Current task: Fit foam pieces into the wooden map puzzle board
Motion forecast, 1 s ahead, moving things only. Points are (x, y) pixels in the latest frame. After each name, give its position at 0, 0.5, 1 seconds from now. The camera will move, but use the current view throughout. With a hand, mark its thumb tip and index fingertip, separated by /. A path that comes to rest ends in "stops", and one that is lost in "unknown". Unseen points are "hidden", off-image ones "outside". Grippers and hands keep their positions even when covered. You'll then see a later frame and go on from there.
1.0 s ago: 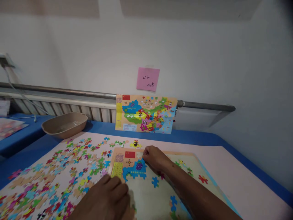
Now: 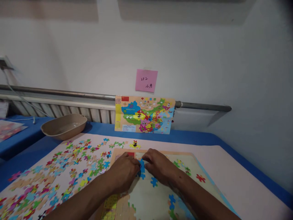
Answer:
left hand: (134, 174)/(134, 176) (133, 174)/(138, 176) (121, 179)/(124, 185)

